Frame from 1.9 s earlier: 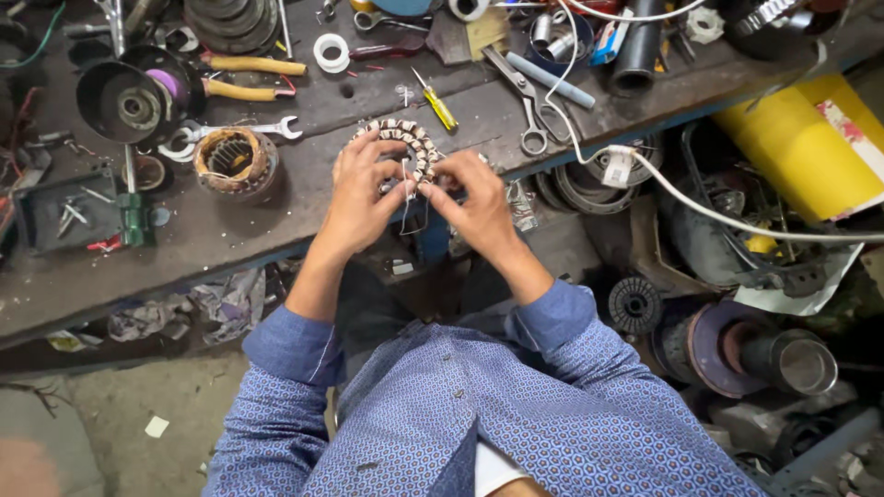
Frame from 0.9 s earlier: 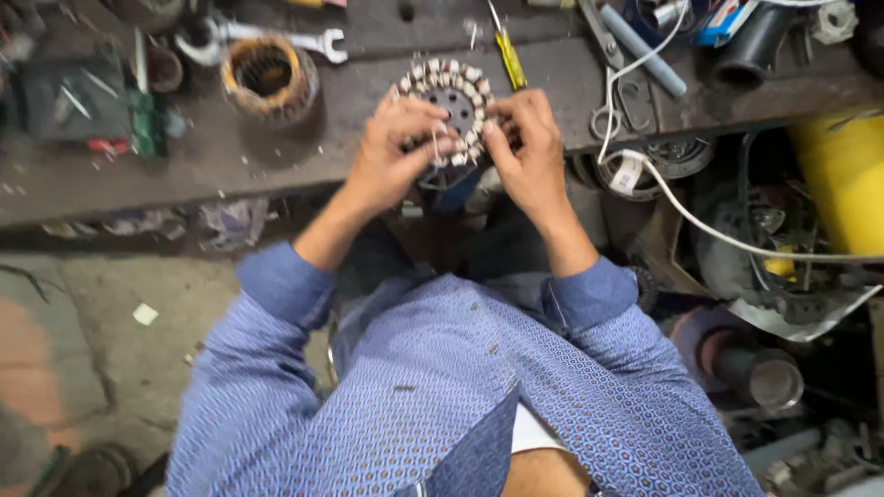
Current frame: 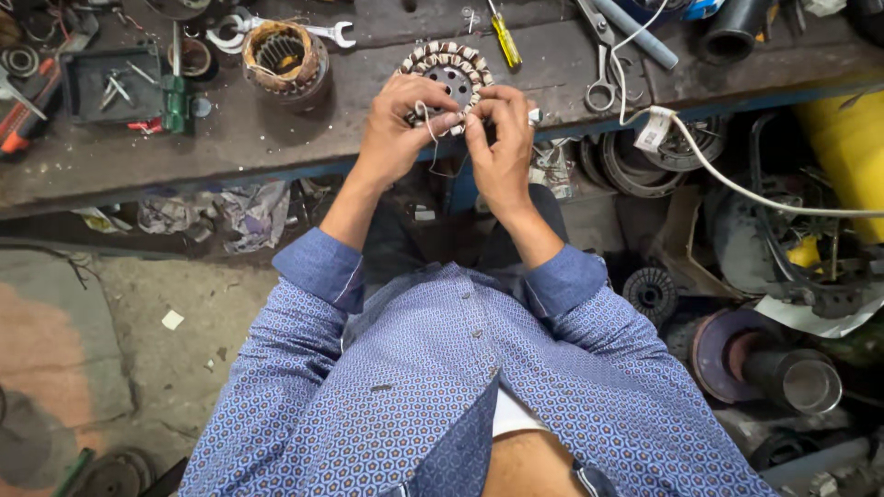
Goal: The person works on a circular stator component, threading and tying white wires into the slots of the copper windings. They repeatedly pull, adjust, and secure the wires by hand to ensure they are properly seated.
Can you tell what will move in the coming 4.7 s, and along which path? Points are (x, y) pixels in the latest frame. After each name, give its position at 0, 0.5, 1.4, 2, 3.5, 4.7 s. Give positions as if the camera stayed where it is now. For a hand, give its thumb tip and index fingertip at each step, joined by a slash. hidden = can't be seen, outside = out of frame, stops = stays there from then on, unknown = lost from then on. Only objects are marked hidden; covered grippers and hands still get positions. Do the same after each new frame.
round stator with copper windings and white insulation: (446, 86) (447, 80) (459, 77) (464, 72) (468, 73) (463, 79)
thin white tying wire: (434, 145) (439, 149) (449, 164) (458, 162) (474, 147) (462, 148)
left hand: (455, 122)/(449, 109) (457, 112)/(448, 106) (456, 98)/(462, 98) (466, 102)/(466, 101) (486, 102)/(480, 90) (468, 102)/(462, 76)
right hand: (469, 119)/(475, 118) (473, 123)/(478, 121) (503, 119)/(505, 109) (496, 121)/(501, 114) (490, 127)/(498, 115) (487, 131)/(500, 133)

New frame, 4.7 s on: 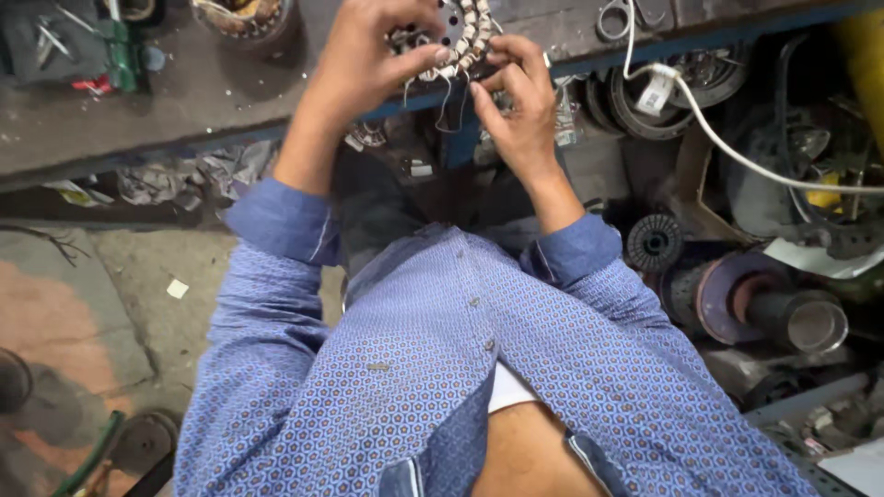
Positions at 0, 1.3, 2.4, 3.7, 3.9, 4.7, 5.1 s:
round stator with copper windings and white insulation: (439, 28) (441, 24) (435, 33) (435, 33) (435, 33) (453, 36) (441, 48)
thin white tying wire: (445, 110) (448, 115) (448, 140) (475, 118) (478, 118) (462, 99) (429, 122)
left hand: (448, 56)/(439, 23) (452, 62)/(451, 51) (424, 206)/(427, 208) (486, 159)/(492, 120) (487, 163)/(495, 126) (479, 111)/(495, 68) (444, 120)/(464, 81)
right hand: (474, 88)/(488, 89) (474, 92)/(481, 83) (628, 130)/(629, 142) (487, 120)/(495, 103) (482, 131)/(492, 114) (498, 109)/(505, 103) (460, 127)/(472, 116)

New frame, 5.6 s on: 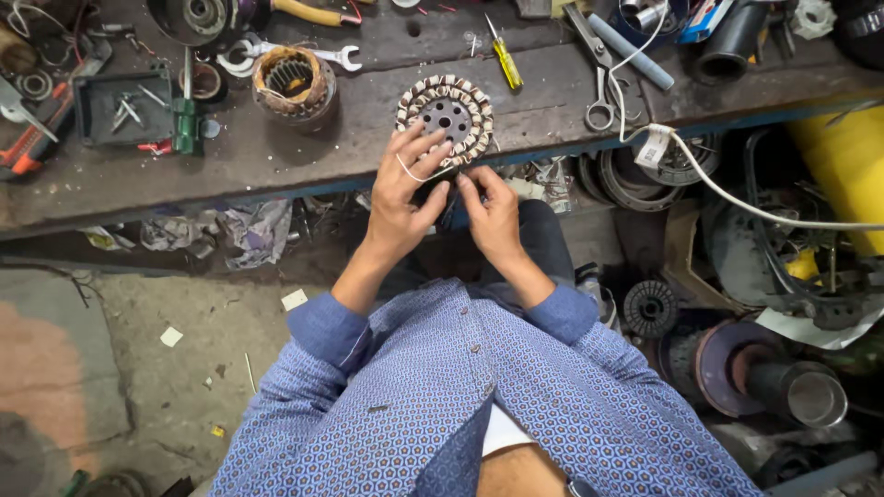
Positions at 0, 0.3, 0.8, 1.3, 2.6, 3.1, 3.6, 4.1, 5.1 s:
thin white tying wire: (418, 175) (454, 190) (471, 212) (474, 232) (495, 224) (454, 240) (455, 208) (474, 241) (483, 211)
left hand: (447, 190)/(451, 151) (446, 189)/(451, 173) (438, 174)/(433, 173) (440, 182)/(436, 169) (451, 247)/(456, 227) (384, 227)/(381, 201) (464, 250)/(457, 198) (466, 238)/(474, 201) (468, 208)/(476, 180)
right hand: (461, 181)/(463, 184) (462, 206)/(464, 214) (497, 253)/(500, 261) (505, 287)/(508, 288) (563, 205)/(558, 210) (527, 219)/(531, 207) (466, 260)/(464, 249) (503, 241)/(506, 248) (508, 206)/(509, 205)

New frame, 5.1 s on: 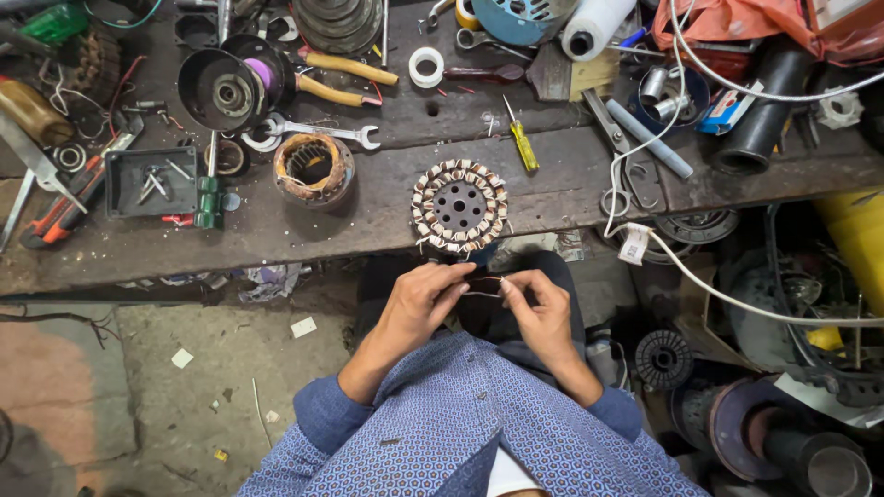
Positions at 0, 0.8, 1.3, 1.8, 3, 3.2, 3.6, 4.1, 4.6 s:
round stator with copper windings and white insulation: (459, 206) (459, 206) (459, 206) (433, 210) (436, 201) stops
thin white tying wire: (479, 291) (439, 294) (458, 287) (461, 287) (458, 278) (459, 277) (460, 276) stops
left hand: (463, 292)/(472, 266) (415, 333)/(418, 329) (450, 316)/(448, 301) (449, 258)/(450, 252) (441, 264)/(446, 253) (442, 258)/(445, 241) (456, 229)/(447, 222) (452, 229)/(444, 229) (457, 229)/(443, 229)
right hand: (505, 283)/(506, 281) (463, 340)/(463, 320) (504, 271)/(501, 265) (485, 235)/(484, 227) (455, 211)/(452, 206) (458, 207)/(455, 203) (462, 208)/(459, 201) (461, 210)/(457, 204) (461, 210)/(459, 197)

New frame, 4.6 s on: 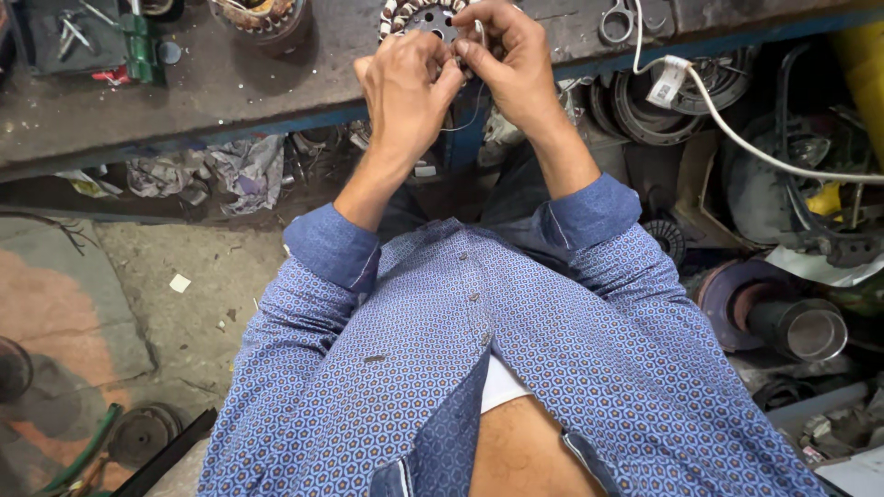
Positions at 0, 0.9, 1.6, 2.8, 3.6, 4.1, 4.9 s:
thin white tying wire: (467, 123) (469, 117) (475, 118) (471, 117) (482, 109) (473, 128) (475, 129)
left hand: (457, 65)/(440, 66) (457, 86)/(446, 75) (454, 91)/(451, 82) (473, 59)/(462, 57) (465, 85)/(456, 89) (459, 99)/(457, 118) (467, 111)/(464, 109)
right hand: (461, 45)/(459, 25) (447, 52)/(446, 31) (459, 62)/(456, 43) (473, 35)/(478, 26) (484, 38)/(499, 33) (477, 55)/(496, 53) (470, 84)/(482, 56)

